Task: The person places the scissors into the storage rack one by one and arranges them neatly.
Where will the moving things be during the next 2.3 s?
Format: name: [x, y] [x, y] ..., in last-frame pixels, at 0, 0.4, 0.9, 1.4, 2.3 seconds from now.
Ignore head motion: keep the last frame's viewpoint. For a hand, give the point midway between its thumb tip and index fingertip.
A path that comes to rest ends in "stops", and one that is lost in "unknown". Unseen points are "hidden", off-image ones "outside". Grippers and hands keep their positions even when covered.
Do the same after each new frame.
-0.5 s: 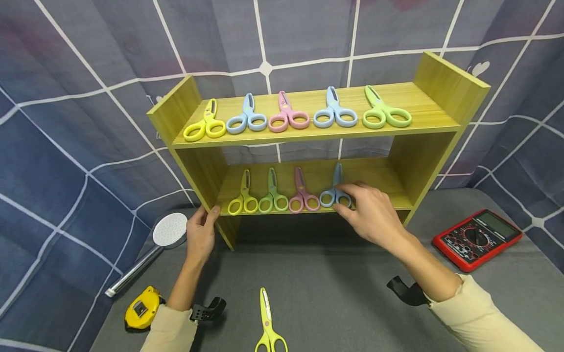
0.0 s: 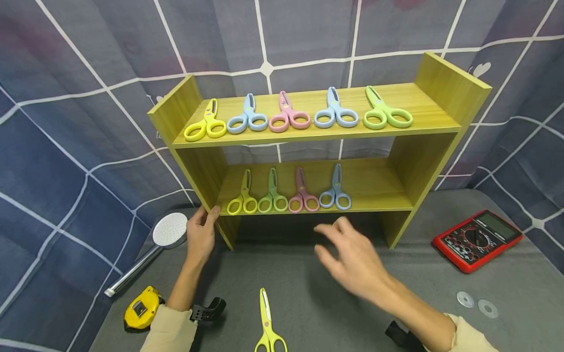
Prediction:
right hand: [314, 242] [258, 351] outside outside unknown

